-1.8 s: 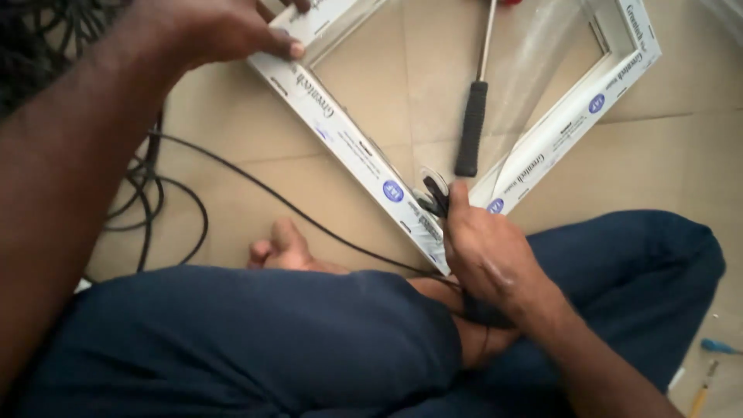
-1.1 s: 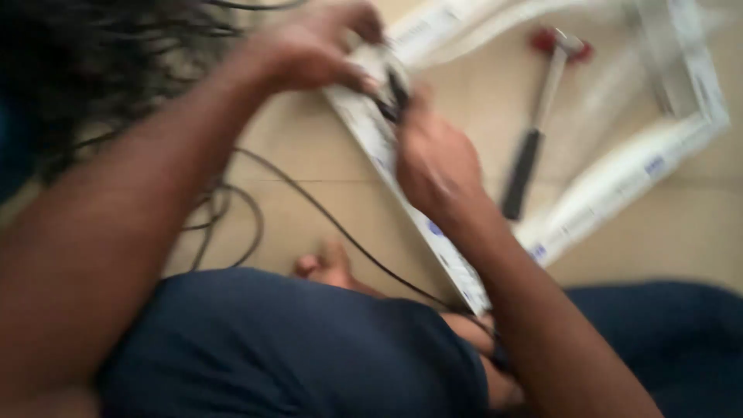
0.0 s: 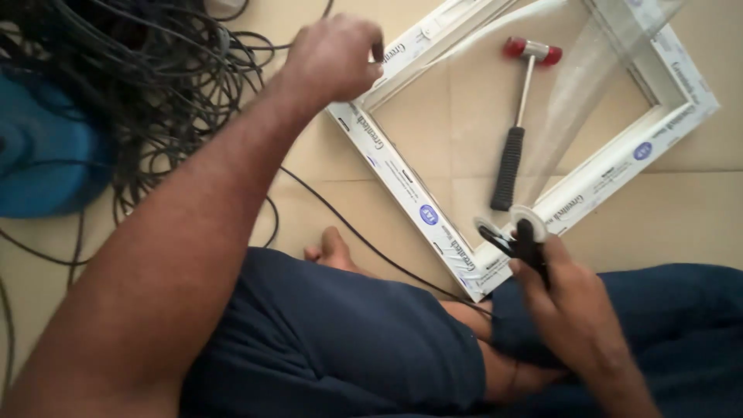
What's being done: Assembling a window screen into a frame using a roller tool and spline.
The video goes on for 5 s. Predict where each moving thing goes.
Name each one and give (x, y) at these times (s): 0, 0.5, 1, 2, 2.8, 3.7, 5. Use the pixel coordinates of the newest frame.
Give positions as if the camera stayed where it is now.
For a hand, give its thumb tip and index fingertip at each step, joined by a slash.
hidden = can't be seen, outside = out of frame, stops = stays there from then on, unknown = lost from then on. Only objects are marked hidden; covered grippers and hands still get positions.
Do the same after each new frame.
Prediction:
black spline roller with two white wheels: (522, 244) (512, 238) (505, 237) (462, 183) (676, 217) (691, 223) (691, 223)
black rubber spline cord: (352, 228) (352, 228) (352, 228) (352, 228) (369, 281) (482, 237) (447, 148)
left hand: (375, 72)/(375, 56) (365, 82)/(365, 70) (377, 76)/(366, 61) (375, 74)/(367, 48) (468, 323)/(465, 320) (475, 238)/(460, 224) (465, 221)/(467, 211)
right hand: (517, 258)/(532, 248) (508, 252)/(522, 247) (502, 251)/(519, 246) (487, 210)/(488, 174) (706, 244)/(714, 207) (571, 297)/(562, 285) (501, 261)/(485, 249)

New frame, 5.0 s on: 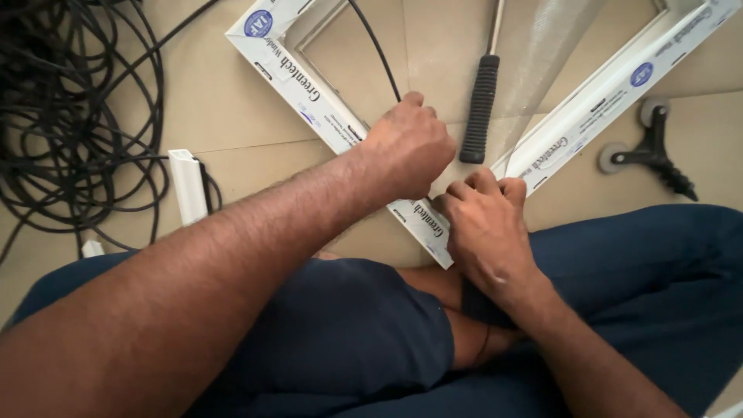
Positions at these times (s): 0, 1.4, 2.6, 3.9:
black spline roller with two white wheels: (651, 156) (651, 156) (651, 156) (703, 111)
black rubber spline cord: (396, 93) (402, 91) (395, 112) (395, 127)
left hand: (416, 176)/(419, 165) (421, 171)/(415, 160) (426, 177)/(422, 174) (397, 194)/(403, 188)
right hand: (452, 218)/(436, 206) (454, 228)/(438, 214) (458, 238)/(435, 217) (680, 142)/(737, 85)

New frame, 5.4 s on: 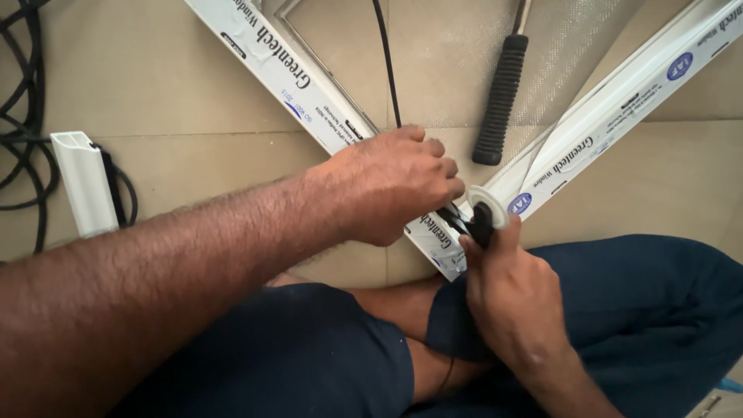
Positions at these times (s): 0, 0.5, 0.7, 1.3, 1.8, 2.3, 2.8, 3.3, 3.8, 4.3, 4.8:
black spline roller with two white wheels: (478, 225) (465, 222) (465, 227) (464, 227) (467, 226) (470, 228) (470, 223) (474, 227) (482, 228) (483, 237) (458, 210)
black rubber spline cord: (397, 120) (403, 127) (401, 130) (397, 109) (398, 114) (394, 124) (379, 113) (391, 112) (403, 116) (392, 122) (388, 74)
left hand: (403, 206)/(431, 192) (413, 224)/(411, 207) (433, 226)/(429, 213) (440, 235)/(464, 215) (453, 216)/(458, 197) (446, 209)/(450, 199) (465, 240)/(465, 203) (470, 237)/(467, 202) (469, 230)/(468, 203) (466, 241)/(469, 208) (403, 214)/(430, 166)
right hand: (464, 243)/(498, 224) (460, 242)/(493, 215) (459, 244)/(491, 214) (459, 240)/(487, 202) (452, 237)/(492, 203) (466, 243)/(493, 203) (454, 244)/(486, 203) (459, 242)/(494, 203) (465, 237)/(502, 203) (466, 254)/(506, 207) (451, 231)/(488, 191)

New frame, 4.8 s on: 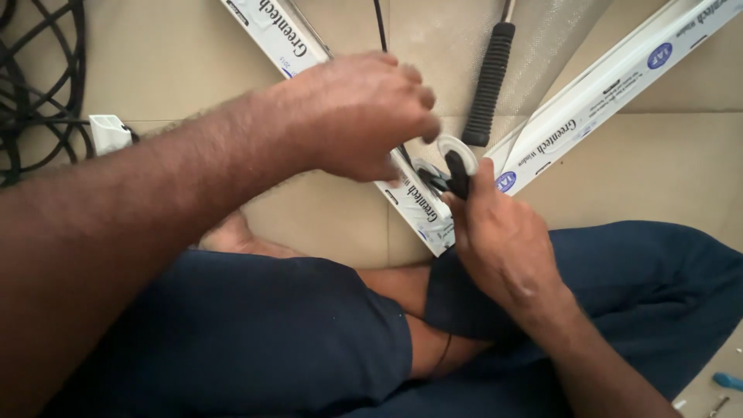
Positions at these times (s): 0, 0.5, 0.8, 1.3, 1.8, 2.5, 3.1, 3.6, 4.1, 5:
black spline roller with two white wheels: (454, 176) (454, 175) (448, 178) (444, 188) (419, 165) (432, 165) (395, 121) (388, 117) (398, 98) (397, 129)
black rubber spline cord: (384, 48) (384, 63) (377, 96) (337, 93) (319, 21) outside outside (345, 85) (334, 55) outside
white window frame with mesh screen: (470, 26) (470, 26) (470, 26) (467, 30) outside outside outside outside outside (470, 5)
left hand: (401, 182)/(426, 135) (382, 186)/(391, 149) (392, 178)/(393, 163) (389, 164)/(393, 164) (369, 127)/(362, 119) (368, 86)/(368, 77) (353, 81)/(350, 64) (323, 34)/(323, 24) unknown
right hand: (449, 203)/(484, 163) (456, 201)/(486, 157) (458, 201)/(477, 164) (464, 209)/(472, 182) (443, 188)/(448, 161) (432, 186)/(459, 160) (402, 150)/(426, 113) (393, 139)/(416, 104) (403, 130)/(429, 76) (402, 149)/(425, 118)

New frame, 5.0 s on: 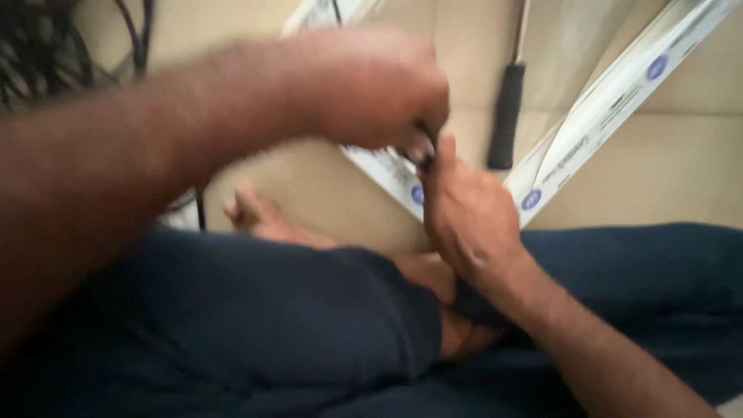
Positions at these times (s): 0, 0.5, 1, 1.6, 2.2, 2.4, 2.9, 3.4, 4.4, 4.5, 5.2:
black spline roller with two white wheels: (424, 157) (407, 139) (385, 128) (386, 115) (408, 126) (388, 120) (389, 110) (379, 105) (349, 85) (359, 98) (360, 86)
black rubber spline cord: (339, 19) (388, 145) (295, 6) outside outside outside outside outside outside outside (324, 98)
white window frame with mesh screen: (493, 46) (504, 60) (475, 20) (497, 23) (499, 16) (493, 6) (488, 13) outside (474, 1) (472, 10) (470, 31)
left hand: (413, 148)/(415, 143) (398, 134)/(399, 118) (364, 135)/(375, 120) (360, 121)/(369, 105) (388, 109)/(391, 99) (373, 112)/(388, 101) (374, 97)/(380, 89) (360, 91)/(367, 82) (329, 69)/(343, 53) (334, 80)/(346, 69) (345, 79)/(359, 63)
right hand: (429, 175)/(450, 146) (421, 158)/(436, 126) (406, 151)/(416, 113) (403, 138)/(411, 98) (406, 147)/(439, 97) (409, 137)/(425, 99) (403, 129)/(429, 89) (389, 126)/(415, 79) (378, 104)/(388, 54) (378, 118)/(396, 67) (382, 121)/(409, 64)

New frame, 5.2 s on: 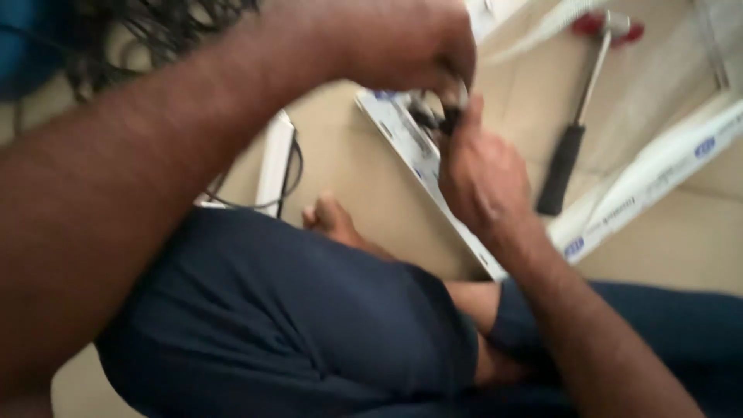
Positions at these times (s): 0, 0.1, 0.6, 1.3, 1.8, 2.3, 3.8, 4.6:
black spline roller with two white wheels: (443, 117) (443, 129) (430, 114) (440, 128) (450, 148) (462, 153) (536, 245) (584, 250)
black rubber spline cord: (418, 121) outside (422, 131) (423, 139) (428, 14) (438, 18) (428, 129) (428, 129)
white window frame with mesh screen: (557, 93) (562, 87) (563, 93) (565, 99) (580, 107) (580, 108) (588, 121) (587, 119)
left hand: (445, 108)/(457, 98) (446, 113)/(461, 102) (424, 100)/(444, 87) (435, 111)/(446, 98) (446, 120)/(462, 106) (461, 127)/(472, 115) (534, 241)/(536, 232) (517, 235)/(537, 218)
right hand: (449, 151)/(483, 109) (443, 148)/(480, 109) (434, 145)/(466, 109) (440, 149)/(467, 124) (449, 156)/(477, 117) (475, 158)/(489, 128) (539, 258)/(550, 238) (580, 281)/(601, 252)

